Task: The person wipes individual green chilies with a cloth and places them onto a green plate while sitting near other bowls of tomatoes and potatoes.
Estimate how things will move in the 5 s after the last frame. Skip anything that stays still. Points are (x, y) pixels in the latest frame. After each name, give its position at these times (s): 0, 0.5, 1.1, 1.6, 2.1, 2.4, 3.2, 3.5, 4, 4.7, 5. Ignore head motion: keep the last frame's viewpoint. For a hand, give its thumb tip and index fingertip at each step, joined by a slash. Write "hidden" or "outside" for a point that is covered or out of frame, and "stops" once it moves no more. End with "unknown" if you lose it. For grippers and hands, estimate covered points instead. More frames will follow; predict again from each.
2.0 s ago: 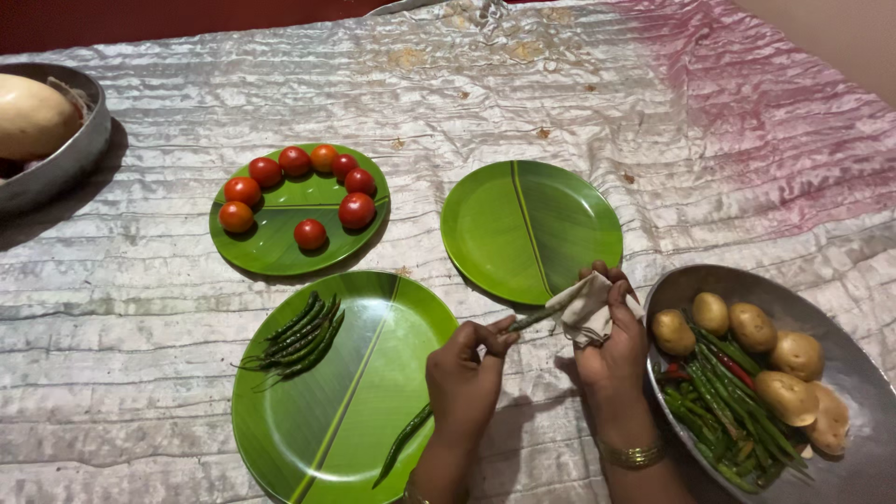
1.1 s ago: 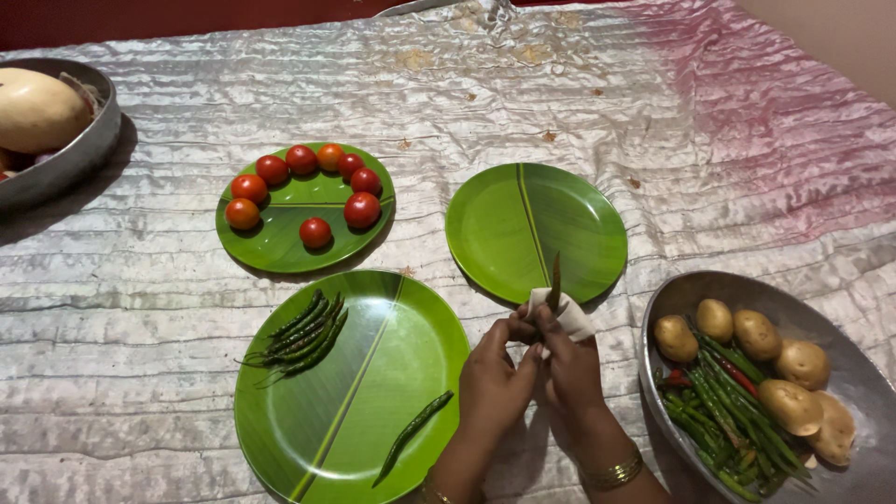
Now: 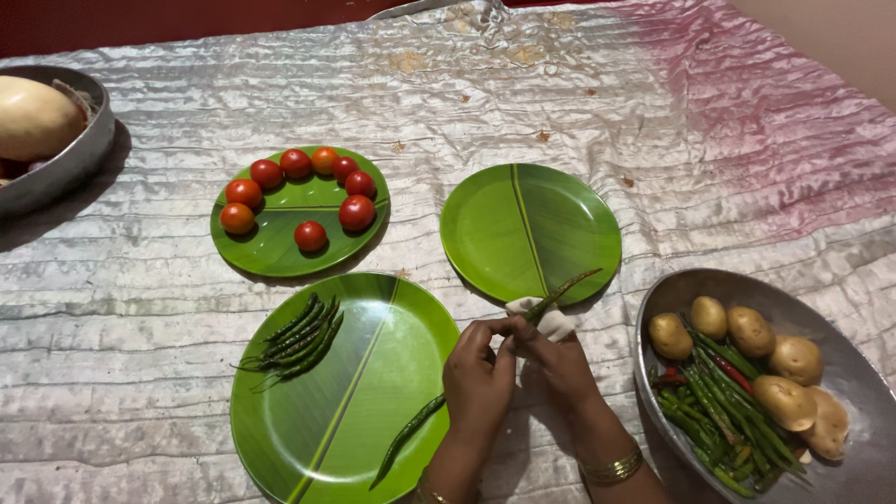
white cloth: (549, 321) (564, 320) (583, 310) (581, 299) (551, 324) (562, 326) (561, 301) (544, 315) (581, 306) (560, 301) (563, 307)
long green chili: (552, 298) (555, 308) (538, 315) (521, 288) (551, 303) (563, 301) (520, 287) (546, 295) (541, 311) (539, 296) (546, 303)
left hand: (513, 339)/(513, 329) (517, 338)/(515, 330) (510, 338)/(509, 328) (494, 318)/(494, 317) (505, 326)/(502, 328) (513, 330)/(511, 334) (486, 315)/(484, 319) (508, 327)/(503, 319) (515, 333)/(507, 328) (513, 332)/(504, 327) (512, 343)/(510, 331)
right hand: (520, 321)/(514, 309) (543, 307)/(541, 311) (577, 289)/(572, 291) (607, 299)/(578, 297) (518, 322)/(518, 307) (544, 310)/(544, 305) (576, 286)/(555, 276) (519, 317)/(513, 305) (584, 288)/(570, 297) (570, 296)/(551, 281) (556, 300)/(542, 293)

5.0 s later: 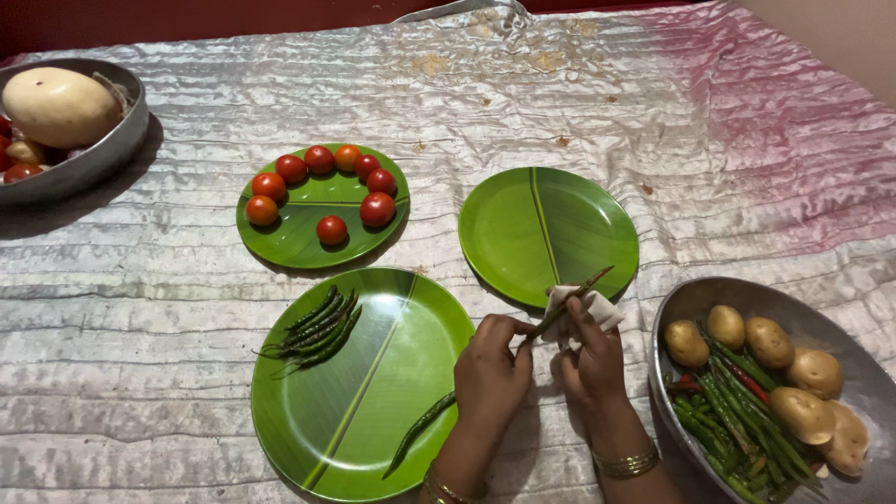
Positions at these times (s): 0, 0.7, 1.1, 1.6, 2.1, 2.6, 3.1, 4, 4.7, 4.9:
white cloth: (581, 311) (544, 345) (529, 359) (522, 346) (519, 350) (520, 351) (523, 348) (550, 320) stops
long green chili: (564, 305) (514, 326) (483, 345) (442, 365) (423, 347) (415, 385) (430, 390) (375, 350) (359, 355) (356, 354)
long green chili: (417, 427) (417, 427) (417, 427) (417, 427) (417, 427) (417, 427) (417, 427) (392, 373) (370, 369) (369, 365)
left hand: (529, 343)/(528, 331) (511, 321)/(509, 318) (454, 309)/(461, 302) (448, 363)/(442, 363) (419, 324)/(402, 330) (406, 388)/(394, 370) (422, 404)/(418, 383) (387, 326)/(364, 316) (367, 379)/(343, 360) (360, 375)/(343, 361)
right hand: (575, 303)/(561, 295) (527, 350)/(521, 322) (497, 368)/(495, 352) (500, 353)/(497, 342) (493, 362)/(494, 356) (494, 359)/(495, 349) (498, 356)/(499, 347) (532, 322)/(525, 321) stops

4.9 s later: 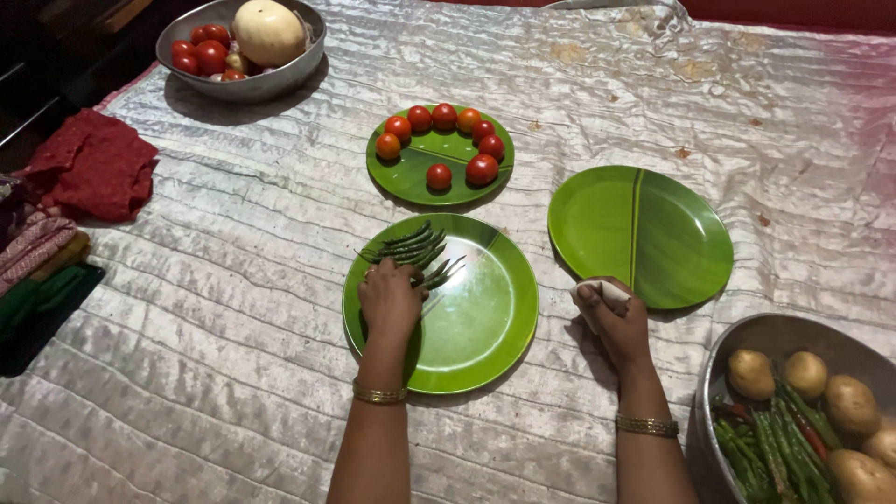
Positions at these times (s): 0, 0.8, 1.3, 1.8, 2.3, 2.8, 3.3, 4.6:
white cloth: (603, 293) (607, 294) (601, 285) (612, 292) (613, 292) (618, 297) (610, 298) (620, 311)
long green chili: (428, 276) (439, 260) hidden hidden hidden hidden hidden hidden
long green chili: (437, 280) (446, 263) hidden hidden hidden hidden hidden hidden
red and green chili: (735, 410) (735, 410) (740, 412) (746, 414) (752, 417) (595, 291) (610, 302) (604, 294)
left hand: (427, 293)/(417, 278) (434, 273)/(420, 270) (740, 436)/(754, 429) (708, 408)/(711, 407) (725, 410)/(727, 409) (580, 301)/(579, 296) stops
right hand: (583, 288)/(579, 289) (587, 288)/(581, 291) (581, 282)/(579, 282) (590, 286)/(588, 288) (591, 290)/(588, 294) (651, 293)/(620, 273) (599, 288)/(589, 290) (596, 297)/(600, 289)

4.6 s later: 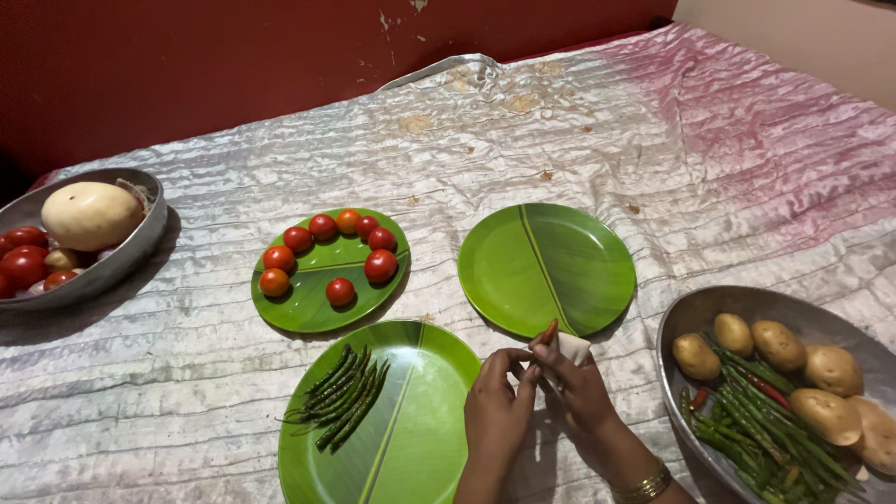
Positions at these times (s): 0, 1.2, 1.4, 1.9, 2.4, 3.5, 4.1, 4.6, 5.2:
white cloth: (568, 351) (545, 366) (552, 364) (537, 386) (550, 355) (549, 374) (558, 350) (554, 349) (546, 364)
red and green chili: (546, 337) (516, 359) (534, 359) (508, 369) (524, 373) (528, 356) (524, 346) (524, 348) (519, 355)
left hand: (535, 368)/(525, 359) (513, 356)/(508, 347) (528, 360)/(526, 352) (485, 357)/(489, 353) (507, 350)/(507, 356) (523, 357)/(522, 356) (538, 356)/(530, 348) (510, 349)/(509, 341) (524, 351)/(508, 368)
right hand: (542, 348)/(542, 338) (527, 360)/(513, 363) (537, 355)/(522, 371) (526, 359)/(521, 372) (552, 323)/(537, 336) (539, 353)/(521, 365) (547, 344)/(538, 341) (542, 346)/(535, 340) (540, 355)/(515, 352)

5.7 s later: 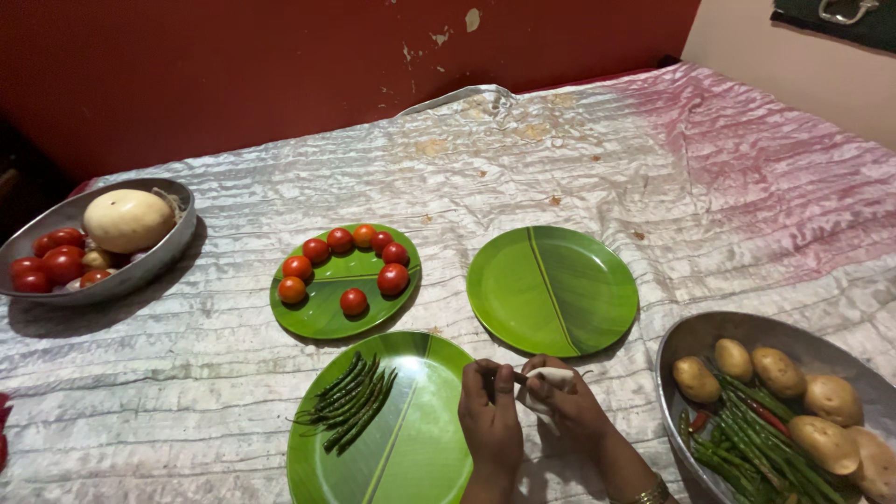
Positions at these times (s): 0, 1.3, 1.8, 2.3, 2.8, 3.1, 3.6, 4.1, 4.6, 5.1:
red and green chili: (519, 377) hidden (518, 375) (499, 365) (546, 374) (549, 369) (537, 363) stops
left hand: (505, 366)/(502, 373) (526, 368)/(516, 379) (502, 367)/(499, 376) (473, 361)/(472, 361) (510, 361)/(506, 360) (514, 361)/(507, 361) (522, 365)/(523, 381) (523, 366)/(523, 361) (530, 369)/(530, 374) (528, 368)/(525, 370)
right hand: (534, 381)/(528, 376) (535, 382)/(526, 379) (533, 378)/(526, 372) (533, 368)/(529, 368) (519, 384)/(522, 365) (543, 378)/(535, 365) (545, 367)/(538, 365) (548, 361)/(541, 352) (556, 355)/(550, 354) (545, 358)/(541, 356)

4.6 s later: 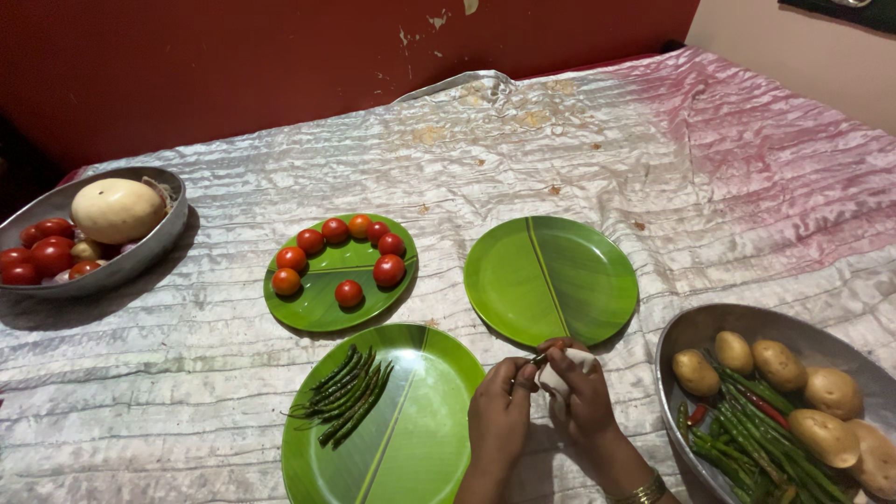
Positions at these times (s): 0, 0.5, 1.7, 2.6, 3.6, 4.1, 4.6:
white cloth: (567, 365) (561, 368) (561, 366) (562, 367) (563, 368) (582, 360) (584, 350)
red and green chili: (536, 360) (534, 356) (554, 353) (547, 355) (551, 354) (548, 368) (420, 380)
left hand: (530, 365)/(530, 370) (528, 364)/(525, 366) (535, 375)/(529, 367) (523, 370)/(519, 370) (527, 375)/(523, 374) (526, 383)/(523, 385) (393, 399)/(389, 397)
right hand: (557, 351)/(551, 350) (546, 354)/(541, 352) (540, 362)/(537, 352) (538, 366)/(533, 352) (540, 363)/(534, 356) (577, 349)/(566, 346) (582, 337)/(575, 339)

